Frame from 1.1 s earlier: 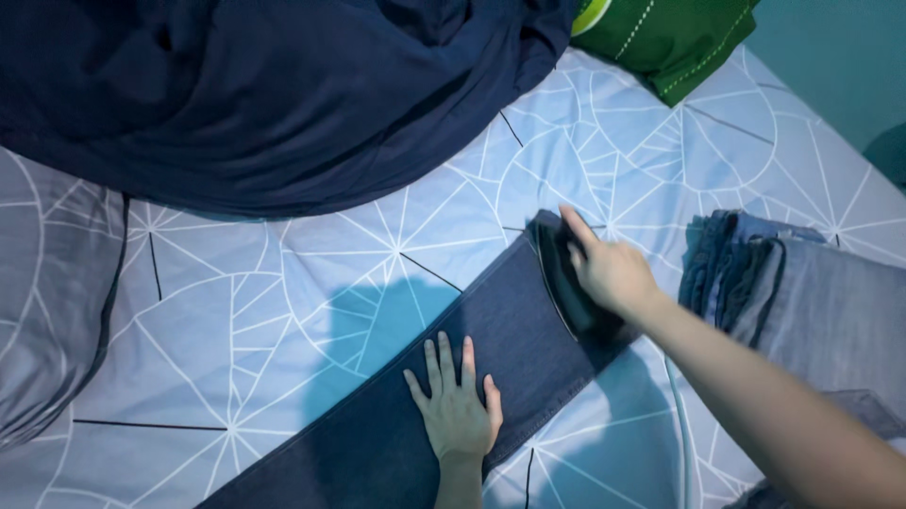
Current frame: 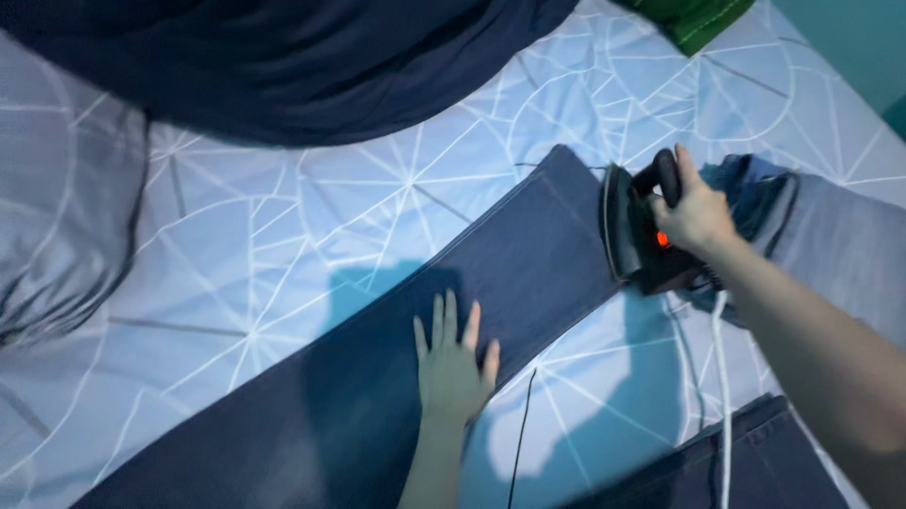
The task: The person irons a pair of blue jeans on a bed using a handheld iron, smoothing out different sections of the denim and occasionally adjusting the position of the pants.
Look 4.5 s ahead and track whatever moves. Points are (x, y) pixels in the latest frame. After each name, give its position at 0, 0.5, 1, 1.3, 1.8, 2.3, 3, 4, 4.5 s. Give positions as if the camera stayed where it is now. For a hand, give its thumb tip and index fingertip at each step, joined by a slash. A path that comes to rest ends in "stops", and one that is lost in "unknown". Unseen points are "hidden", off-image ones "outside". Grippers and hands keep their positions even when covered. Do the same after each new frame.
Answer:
black handheld iron: (644, 230) (441, 379) (408, 389) outside outside outside outside outside outside
left hand: (489, 338)/(469, 297) outside outside outside outside outside outside outside outside
right hand: (655, 201)/(684, 144) (469, 400)/(433, 384) (423, 380)/(412, 350) outside outside outside outside outside outside

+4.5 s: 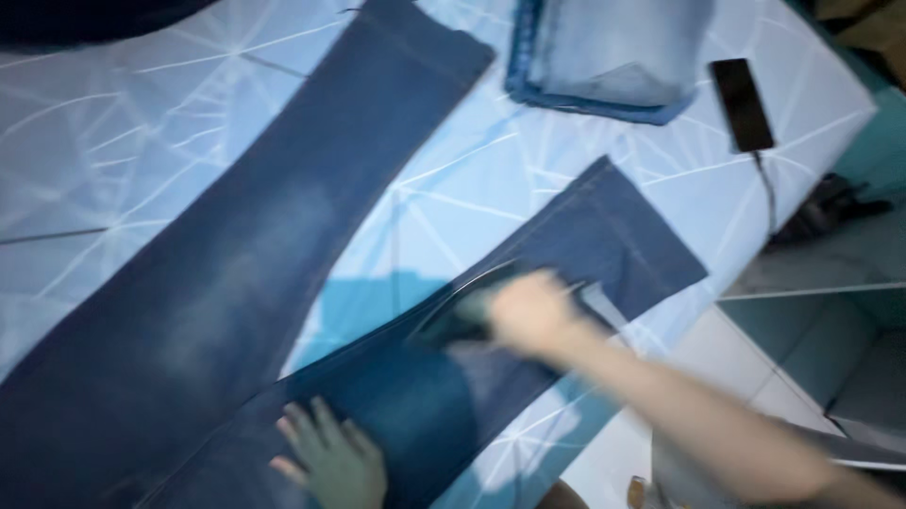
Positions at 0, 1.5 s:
black handheld iron: (488, 308) (613, 207)
left hand: (350, 420)/(316, 398) (358, 394)/(314, 389)
right hand: (508, 332)/(511, 318) (637, 181)/(647, 150)

